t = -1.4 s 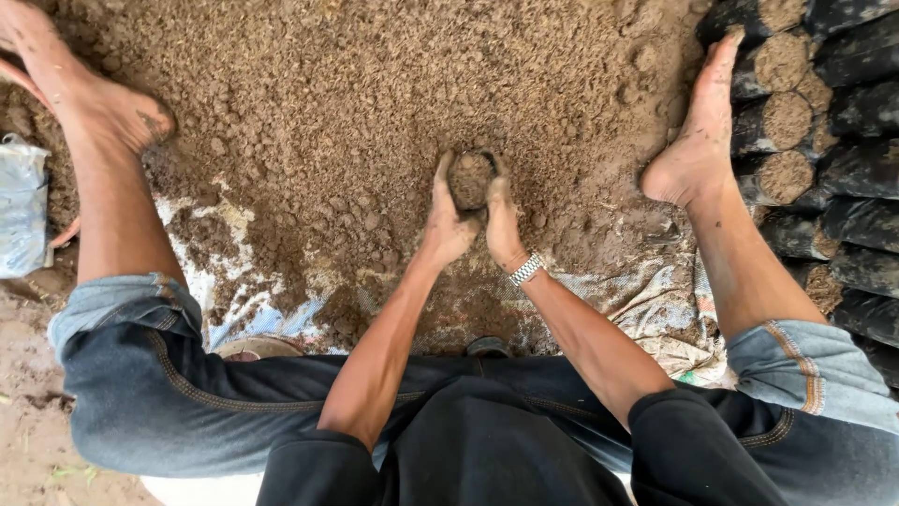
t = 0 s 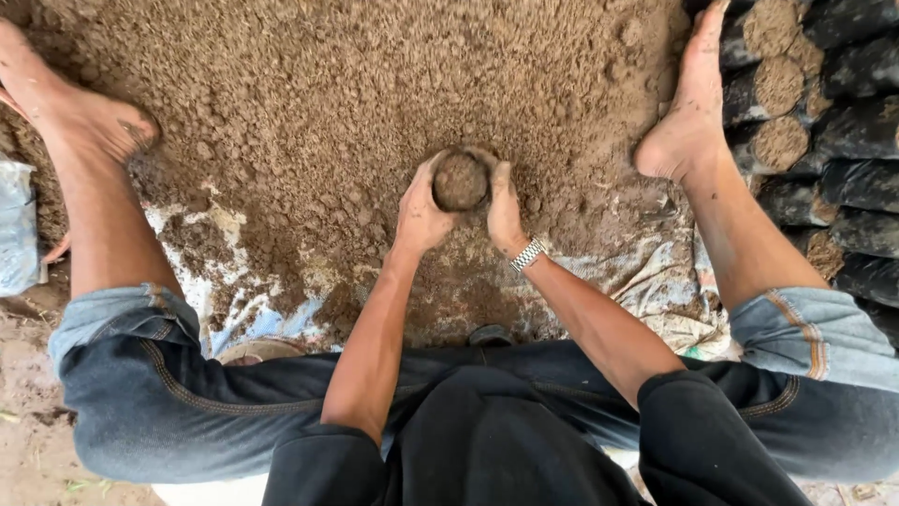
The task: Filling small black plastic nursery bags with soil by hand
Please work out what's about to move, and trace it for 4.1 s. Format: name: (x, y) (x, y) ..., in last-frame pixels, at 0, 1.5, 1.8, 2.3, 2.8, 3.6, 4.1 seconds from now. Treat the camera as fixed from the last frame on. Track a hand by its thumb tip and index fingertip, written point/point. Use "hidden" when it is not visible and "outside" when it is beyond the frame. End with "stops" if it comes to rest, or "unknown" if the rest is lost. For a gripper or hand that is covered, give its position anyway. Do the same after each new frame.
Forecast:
black plastic nursery bag: (461, 181) (461, 191) (464, 195) (473, 186) (473, 186) (481, 186) (481, 187)
left hand: (482, 214)/(448, 150) (464, 219)/(451, 165) (471, 228)/(447, 163) (432, 200)/(415, 142) (500, 120)/(497, 77) (472, 158)/(475, 144) (481, 159)/(478, 151)
right hand: (509, 164)/(470, 146) (506, 168)/(468, 154) (517, 132)/(490, 135) (544, 70)/(520, 76) (521, 50)/(518, 68) (553, 90)/(513, 106) (554, 101)/(514, 107)

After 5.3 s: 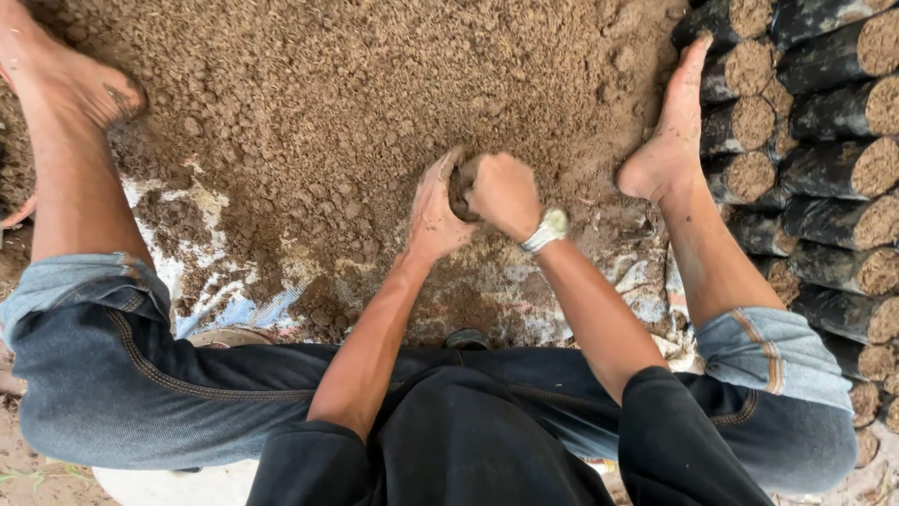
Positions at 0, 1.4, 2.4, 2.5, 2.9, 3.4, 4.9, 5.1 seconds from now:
black plastic nursery bag: (464, 190) (480, 205) hidden hidden hidden (493, 210) (483, 214) (479, 208)
left hand: (496, 224)/(462, 155) (524, 225)/(501, 159) (564, 139)/(535, 66) (566, 136)/(540, 66) (529, 203)/(503, 131) (472, 225)/(504, 194) (467, 238)/(486, 194) (480, 251)/(476, 166)
right hand: (475, 196)/(476, 193) (523, 141)/(523, 135) (555, 151)/(567, 168) (558, 156)/(567, 170) (552, 156)/(564, 167) (553, 158)/(561, 159) (530, 152)/(521, 134) (500, 187)/(483, 166)

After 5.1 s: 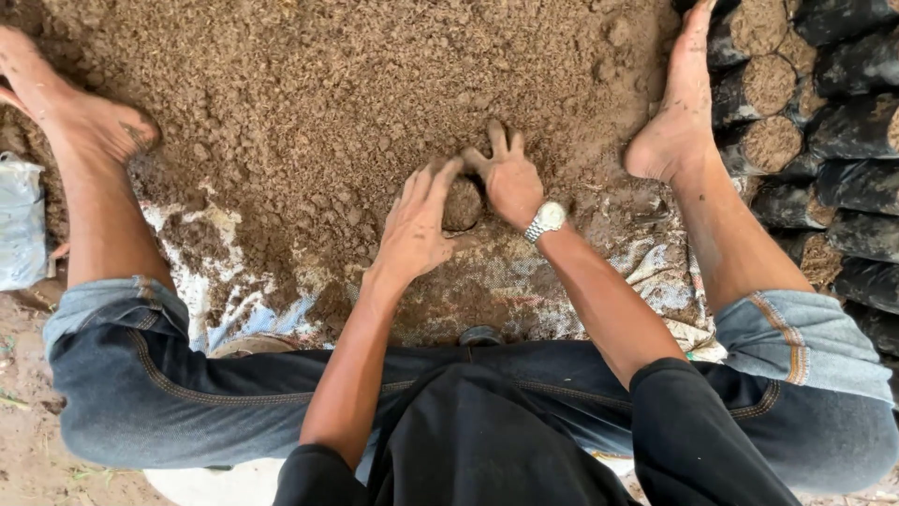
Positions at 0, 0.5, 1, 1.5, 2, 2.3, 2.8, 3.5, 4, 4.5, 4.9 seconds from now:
black plastic nursery bag: (459, 204) (454, 202) (455, 191) hidden hidden hidden (516, 120) outside outside hidden hidden
left hand: (469, 247)/(456, 161) (492, 236)/(423, 158) (463, 176)/(454, 147) (502, 138)/(467, 77) (532, 155)/(487, 87) (529, 226)/(497, 153) (527, 162)/(504, 76) (470, 141)/(442, 107) (438, 167)/(422, 134) (416, 150)/(429, 153) (426, 137)/(420, 130)
right hand: (490, 178)/(472, 158) (462, 193)/(447, 173) (532, 146)/(545, 121) (520, 148)/(514, 143) (507, 146)/(507, 143) (517, 153)/(513, 142) (481, 169)/(520, 95) outside outside outside outside

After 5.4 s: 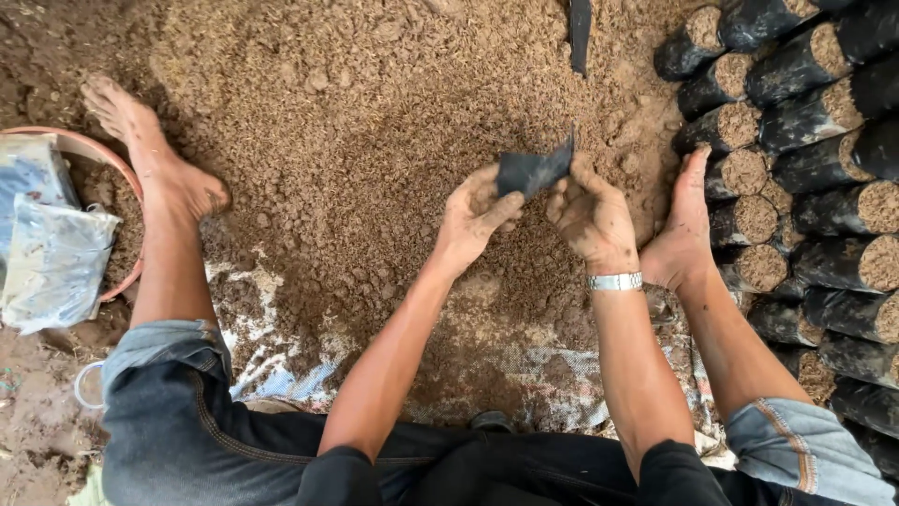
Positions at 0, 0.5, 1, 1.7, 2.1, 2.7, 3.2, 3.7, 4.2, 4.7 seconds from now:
black plastic nursery bag: (535, 169) (475, 238) (472, 245) (490, 229) (493, 224) (491, 210) (506, 232) (421, 211) (433, 256) (442, 250)
left hand: (517, 202)/(506, 171) (477, 232)/(476, 228) (478, 236)/(459, 260) (465, 238)/(460, 250) (478, 236)/(479, 226) (463, 229)/(450, 221) (476, 237)/(482, 231) (402, 199)/(401, 189) (422, 242)/(420, 232) (433, 226)/(437, 216)
right hand: (580, 166)/(574, 164) (495, 225)/(516, 215) (497, 241)/(500, 237) (510, 228)/(515, 224) (502, 228)/(513, 234) (512, 233)/(516, 226) (501, 238)/(512, 227) (557, 227)/(497, 259) (535, 169)/(488, 157) (498, 195)/(469, 188)

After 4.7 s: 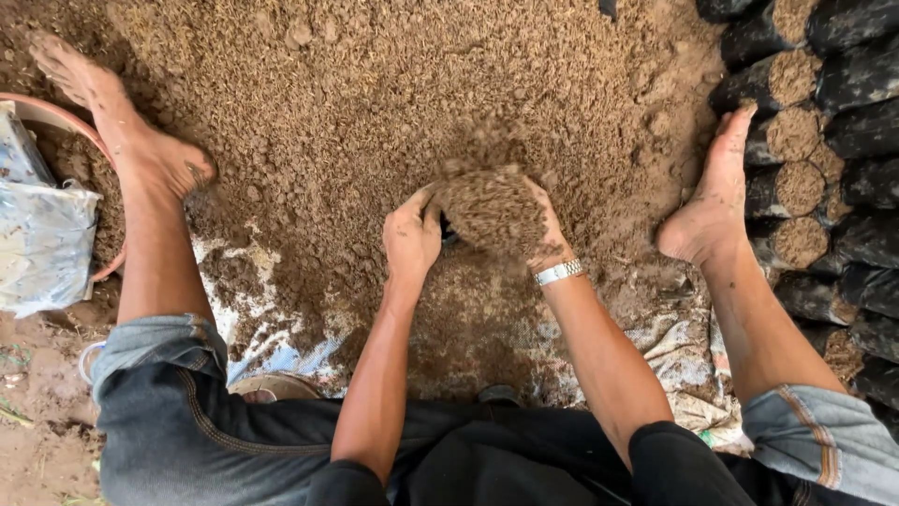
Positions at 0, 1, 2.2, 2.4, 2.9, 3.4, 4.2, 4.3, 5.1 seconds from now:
black plastic nursery bag: (447, 229) (466, 223) (483, 245) (478, 253) (477, 244) (415, 214) (493, 242) (489, 242) (483, 242)
left hand: (437, 205)/(442, 193) (429, 233)/(448, 198) (470, 232)/(469, 225) (461, 239)/(468, 232) (452, 246)/(464, 218) (419, 235)/(440, 208) (467, 254)/(479, 232) (462, 253)/(472, 229) (461, 250)/(476, 221)
right hand: (510, 175)/(477, 163) (520, 229)/(473, 226) (457, 145)/(427, 175) (479, 196)/(456, 211) (497, 260)/(492, 244) (531, 208)/(478, 257) (530, 93)/(494, 95) (541, 123)/(508, 132) (501, 255)/(515, 244)

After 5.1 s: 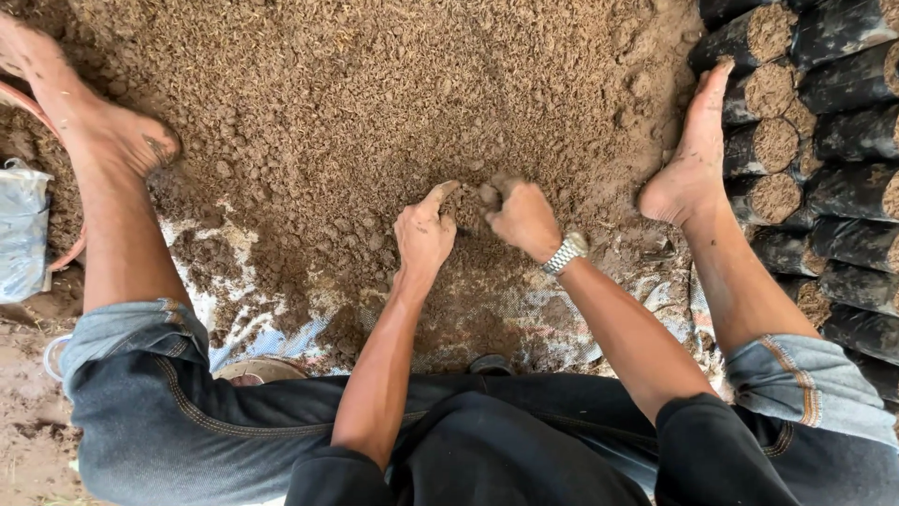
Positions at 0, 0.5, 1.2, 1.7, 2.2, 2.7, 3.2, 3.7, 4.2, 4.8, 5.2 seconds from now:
black plastic nursery bag: (468, 211) (470, 218) (488, 223) (482, 213) (462, 206) (471, 216) (473, 215) (442, 217) (460, 207) (461, 217) (461, 225)
left hand: (445, 222)/(459, 190) (443, 223)/(459, 192) (481, 118)/(465, 112) (469, 206)/(469, 192) (435, 216)/(438, 210) (444, 226)/(447, 199) (452, 229)/(441, 195) (466, 235)/(422, 186) (489, 236)/(436, 181) (478, 248)/(435, 189) (460, 257)/(423, 202)
right hand: (486, 224)/(500, 213) (486, 206)/(484, 212) (488, 95)/(474, 90) (535, 136)/(513, 130) (466, 203)/(501, 176) (499, 218)/(508, 213) (522, 191)/(521, 199) (465, 253)/(490, 253) (513, 165)/(456, 153) (505, 197)/(477, 172) (537, 186)/(477, 152)

